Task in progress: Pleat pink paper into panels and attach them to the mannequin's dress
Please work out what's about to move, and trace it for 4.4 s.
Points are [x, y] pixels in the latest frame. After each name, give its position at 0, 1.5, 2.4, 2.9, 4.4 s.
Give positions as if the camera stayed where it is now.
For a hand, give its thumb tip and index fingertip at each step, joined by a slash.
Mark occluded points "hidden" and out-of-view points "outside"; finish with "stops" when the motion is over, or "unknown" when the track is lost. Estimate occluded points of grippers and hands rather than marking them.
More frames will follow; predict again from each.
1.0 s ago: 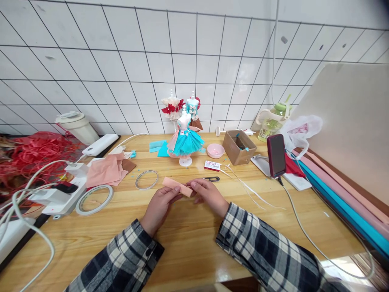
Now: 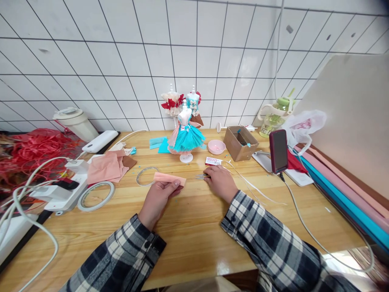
small black thread snips: [204, 176] [188, 187] hidden hidden hidden
right hand: [206, 177]/[205, 175] [187, 186]/[190, 191] [187, 185]/[192, 190] [188, 185]/[191, 193] [187, 187]/[188, 195]

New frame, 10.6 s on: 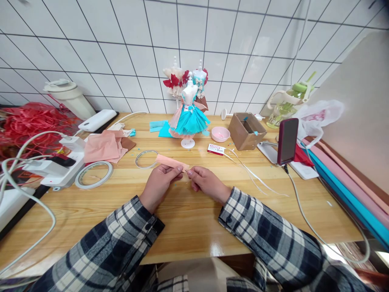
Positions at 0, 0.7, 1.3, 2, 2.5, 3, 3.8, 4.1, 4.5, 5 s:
small black thread snips: hidden hidden [196, 172] hidden hidden [187, 169] stops

